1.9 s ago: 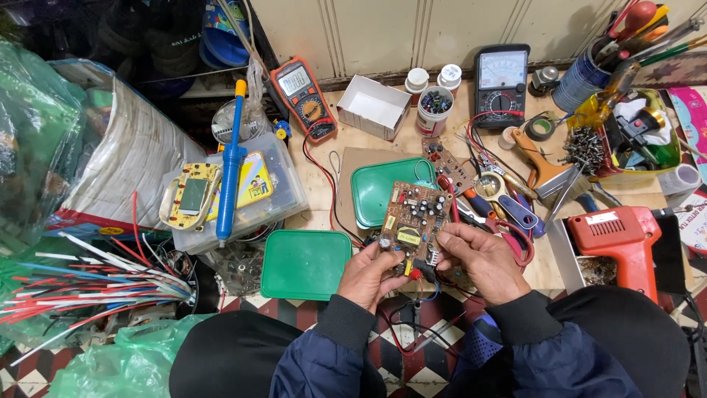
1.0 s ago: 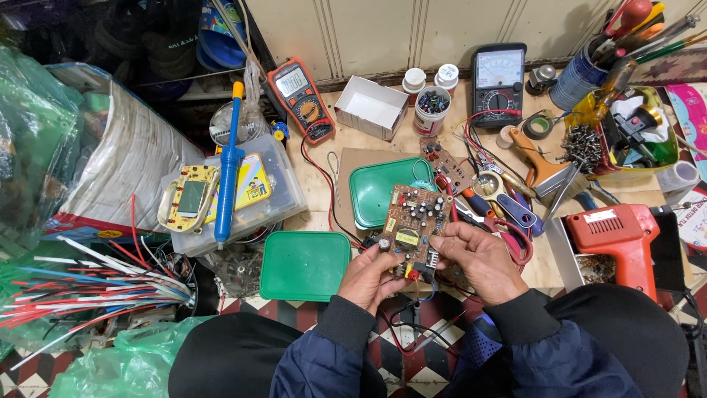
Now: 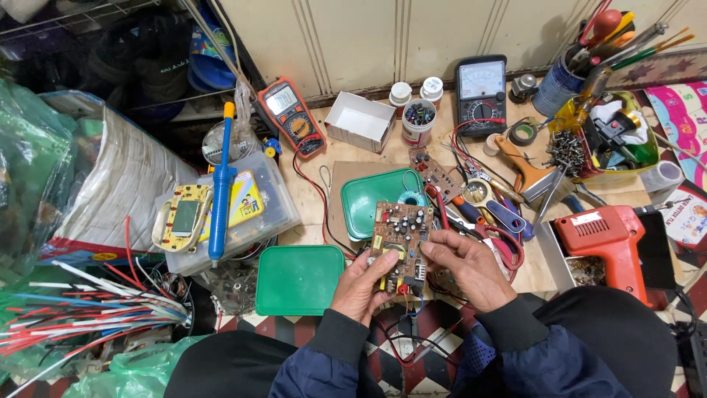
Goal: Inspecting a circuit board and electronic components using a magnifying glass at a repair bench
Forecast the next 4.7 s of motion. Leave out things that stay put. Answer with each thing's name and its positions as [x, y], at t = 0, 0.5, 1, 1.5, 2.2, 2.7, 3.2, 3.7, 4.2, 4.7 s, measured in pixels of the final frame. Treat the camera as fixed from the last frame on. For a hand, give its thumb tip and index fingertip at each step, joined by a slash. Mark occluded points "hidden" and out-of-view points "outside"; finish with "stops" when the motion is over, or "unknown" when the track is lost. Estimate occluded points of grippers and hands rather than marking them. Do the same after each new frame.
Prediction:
brown and green circuit board: [400, 245] [404, 254] [404, 254] [403, 251] [403, 251] [402, 252] [402, 252] [403, 251] [400, 262] [398, 263]
left hand: [400, 253]/[394, 244] [394, 254]/[399, 254] [394, 255]/[399, 253] [397, 259]/[396, 246] [396, 262]/[396, 248] [396, 261]/[396, 249] [394, 260]/[396, 252] [358, 246]/[373, 242] [377, 254]/[390, 252] [376, 254]/[387, 257]
right hand: [428, 247]/[422, 239] [438, 238]/[423, 234] [437, 234]/[425, 241] [438, 236]/[427, 236] [435, 238]/[427, 243] [435, 239]/[425, 237] [433, 239]/[423, 238] [438, 238]/[427, 236] [430, 245]/[420, 243] [428, 248]/[419, 247]

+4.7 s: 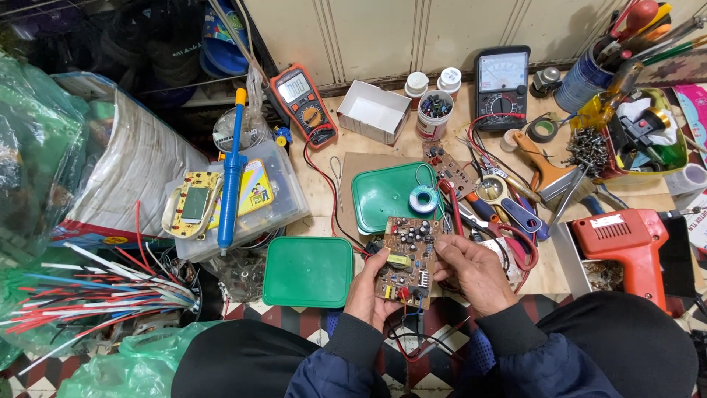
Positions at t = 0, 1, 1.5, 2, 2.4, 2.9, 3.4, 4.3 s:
brown and green circuit board: [408, 260] [406, 254] [425, 243] [431, 248] [433, 248] [438, 245] [441, 244] [435, 247]
left hand: [386, 250]/[396, 253] [387, 250]/[393, 244] [375, 240]/[384, 235] [383, 245]/[381, 239] [385, 246]/[385, 241] [391, 239]/[389, 239] [396, 241]/[398, 236] [394, 245]/[388, 253]
right hand: [440, 245]/[429, 244] [442, 243]/[432, 245] [464, 253]/[456, 256] [472, 272]/[463, 275] [473, 271]/[462, 274] [476, 269]/[469, 272] stops

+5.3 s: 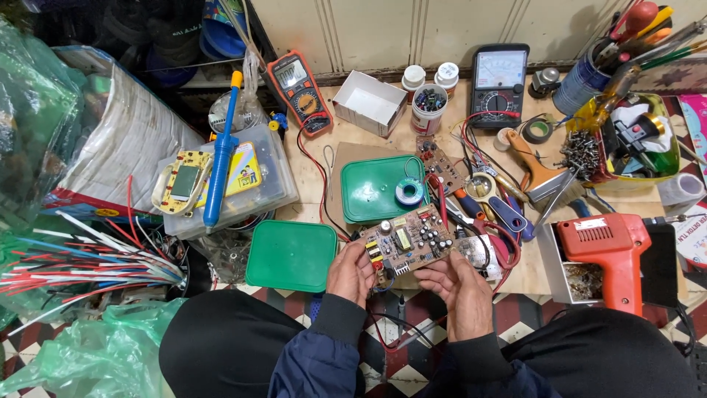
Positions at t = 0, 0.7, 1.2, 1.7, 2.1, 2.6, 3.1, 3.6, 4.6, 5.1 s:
brown and green circuit board: [407, 242] [404, 242] [402, 244] [402, 245] [400, 248] [399, 248] [399, 249] [398, 249] [392, 247] [390, 248]
left hand: [361, 243]/[368, 240] [358, 241]/[363, 239] [357, 243]/[361, 242] [357, 245]/[364, 241] [359, 237]/[367, 232] [360, 242]/[370, 237] [359, 243]/[370, 237] [358, 242]/[367, 235] [348, 242]/[352, 234] [347, 247]/[344, 230]
right hand: [455, 253]/[442, 259] [457, 250]/[436, 258] [459, 248]/[436, 260] [446, 250]/[441, 246] [444, 251]/[440, 244] [443, 253]/[437, 248] [442, 253]/[436, 248] [440, 253]/[435, 247] [409, 264]/[413, 259] [409, 264]/[412, 259]

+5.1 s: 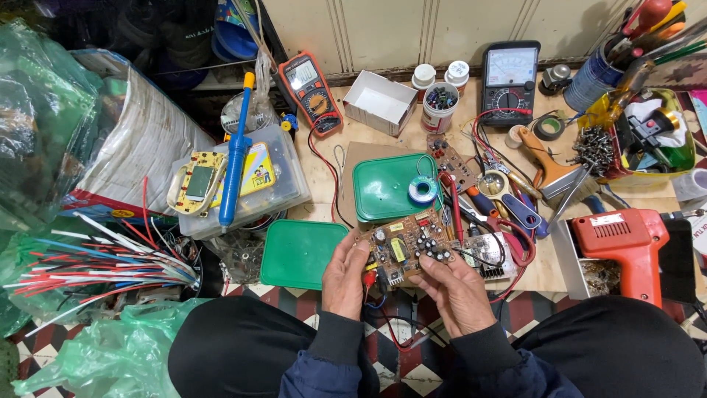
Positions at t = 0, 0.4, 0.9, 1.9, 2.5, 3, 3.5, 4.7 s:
brown and green circuit board: [405, 247] [413, 242] [396, 241] [395, 237] [394, 237] [392, 241] stops
left hand: [364, 245]/[358, 229] [408, 263]/[399, 241] [410, 258]/[388, 235] [357, 239]/[361, 223] [358, 232]/[362, 226] [358, 234]/[363, 230] [363, 236]/[364, 230] [357, 244]/[364, 234]
right hand: [425, 262]/[428, 257] [419, 264]/[425, 248] [400, 280]/[413, 251] [410, 275]/[403, 197] [409, 275]/[401, 203] [405, 280]/[399, 209] [409, 278]/[401, 208] [412, 278]/[401, 212]

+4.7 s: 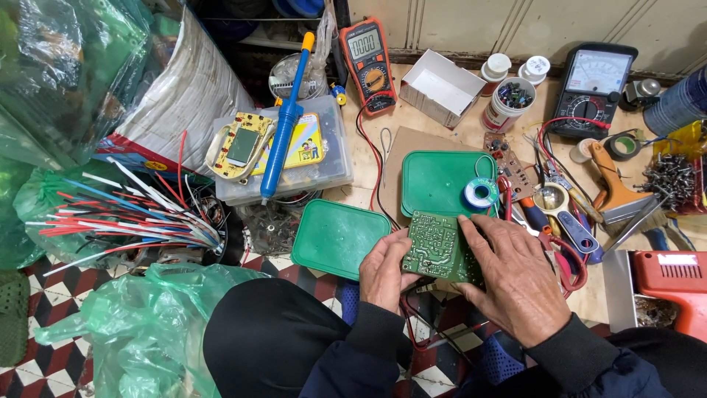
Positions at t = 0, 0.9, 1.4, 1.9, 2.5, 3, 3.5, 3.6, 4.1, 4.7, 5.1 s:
brown and green circuit board: [446, 250] [448, 249] [447, 250] [448, 249] [447, 249] [454, 252] [452, 254] [452, 254] [446, 253] [431, 248] [432, 247]
left hand: [407, 243]/[412, 231] [410, 239]/[413, 234] [409, 239]/[414, 233] [409, 239]/[414, 233] [409, 240]/[412, 231] [440, 258]/[441, 235] [438, 258]/[443, 239] [439, 258]/[443, 237] [430, 253]/[438, 232] [392, 237]/[399, 221] [392, 237]/[399, 220]
right hand: [459, 287]/[463, 217] [458, 287]/[469, 219] [459, 288]/[467, 219] [459, 288]/[467, 219] [458, 288]/[466, 220] [444, 291]/[463, 209] [449, 294]/[457, 211] [447, 295]/[456, 212] [434, 297]/[453, 211] [422, 290]/[444, 210] [427, 287]/[449, 213]

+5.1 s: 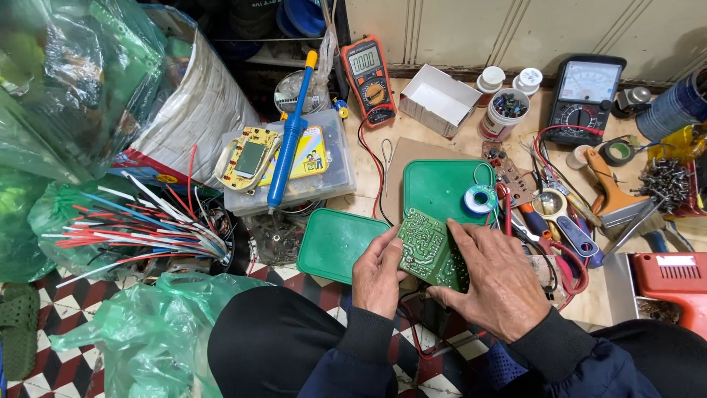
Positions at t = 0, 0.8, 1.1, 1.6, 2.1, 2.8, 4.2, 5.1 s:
brown and green circuit board: [435, 253] [422, 192] [433, 194] stops
small white cardboard box: [440, 101] [440, 101] [440, 101] [440, 101] [440, 101] [442, 99] [454, 116] [449, 126]
open white plastic jar of capacitors: [505, 114] [505, 114] [505, 114] [505, 114] [505, 114] [511, 104] stops
left hand: [396, 243]/[402, 227] [399, 186]/[398, 177] [405, 185]/[405, 181] [405, 191]/[394, 186] [471, 72]/[467, 103] [438, 126]/[441, 119] [441, 110]/[446, 106] [445, 113]/[446, 121]
right hand: [431, 292]/[450, 219] [416, 218]/[441, 172] [444, 202]/[462, 161] [591, 220]/[592, 199] [568, 159]/[574, 136] [482, 122]/[515, 97] [491, 126]/[527, 94] [536, 121]/[579, 81]

